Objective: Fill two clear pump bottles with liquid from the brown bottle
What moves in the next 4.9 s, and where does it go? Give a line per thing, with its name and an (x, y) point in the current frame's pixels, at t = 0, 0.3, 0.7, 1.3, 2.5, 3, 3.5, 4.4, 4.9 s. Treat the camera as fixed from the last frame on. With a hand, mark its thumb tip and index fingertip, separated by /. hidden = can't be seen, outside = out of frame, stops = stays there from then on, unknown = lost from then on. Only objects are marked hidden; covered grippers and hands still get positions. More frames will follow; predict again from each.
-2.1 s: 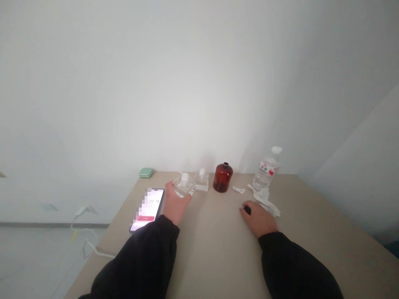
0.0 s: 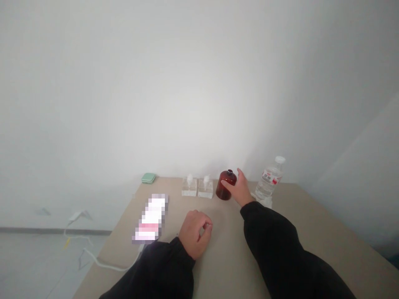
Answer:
white tissue: (266, 202) (266, 202) (266, 202) (266, 208) (232, 217) (237, 244) (251, 233) (266, 216) (266, 216)
brown bottle: (226, 185) (231, 186) (218, 219) (219, 225) (222, 238) (219, 237) (216, 235) (216, 228) (217, 227)
left hand: (208, 225)/(211, 229) (209, 227)/(211, 219) (222, 241)/(209, 203) (219, 247)/(216, 210) (221, 253)/(222, 220) unknown
right hand: (223, 181)/(236, 169) (226, 183)/(236, 172) (222, 227)/(225, 198) (270, 215)/(267, 216) (244, 232)/(241, 241) (254, 265)/(242, 250) (264, 240)/(255, 232) (249, 221)/(245, 216) unknown

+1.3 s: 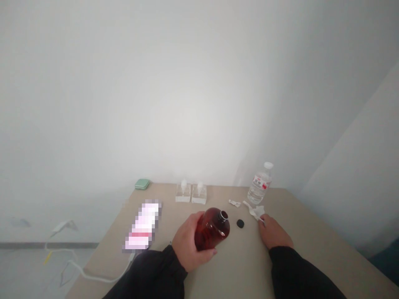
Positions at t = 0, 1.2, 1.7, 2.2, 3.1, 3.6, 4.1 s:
white tissue: (257, 213) (223, 220) (226, 245) (241, 235) (256, 220) stops
brown bottle: (212, 230) (215, 243) (212, 241) (208, 238) (209, 232) (210, 232) hidden
black bottle cap: (240, 223) (240, 223) (240, 223) (240, 224) (239, 225) (237, 227) (234, 230)
left hand: (211, 251)/(208, 214) (213, 258)/(215, 224) unknown
right hand: (261, 219)/(258, 221) (234, 234)/(231, 243) (243, 266)/(231, 251) (253, 242)/(245, 235) (241, 226)/(237, 221) unknown

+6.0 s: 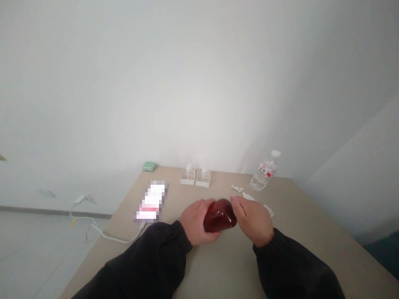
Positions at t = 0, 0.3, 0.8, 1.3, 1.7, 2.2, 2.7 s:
brown bottle: (220, 216) (212, 206) (227, 185) (219, 175) stops
black bottle cap: hidden (217, 186) (236, 169) (222, 163) stops
left hand: (217, 235)/(216, 202) (213, 215)/(208, 189) (209, 212)/(207, 191) (216, 215)/(217, 210) (211, 220)/(207, 223) (136, 215)/(144, 206) (138, 215)/(145, 210)
right hand: (233, 198)/(235, 212) (220, 218)/(223, 198) (224, 192)/(230, 179) (214, 180)/(225, 170) (224, 180)/(229, 176) (228, 186)/(230, 187) (228, 185)/(230, 186)

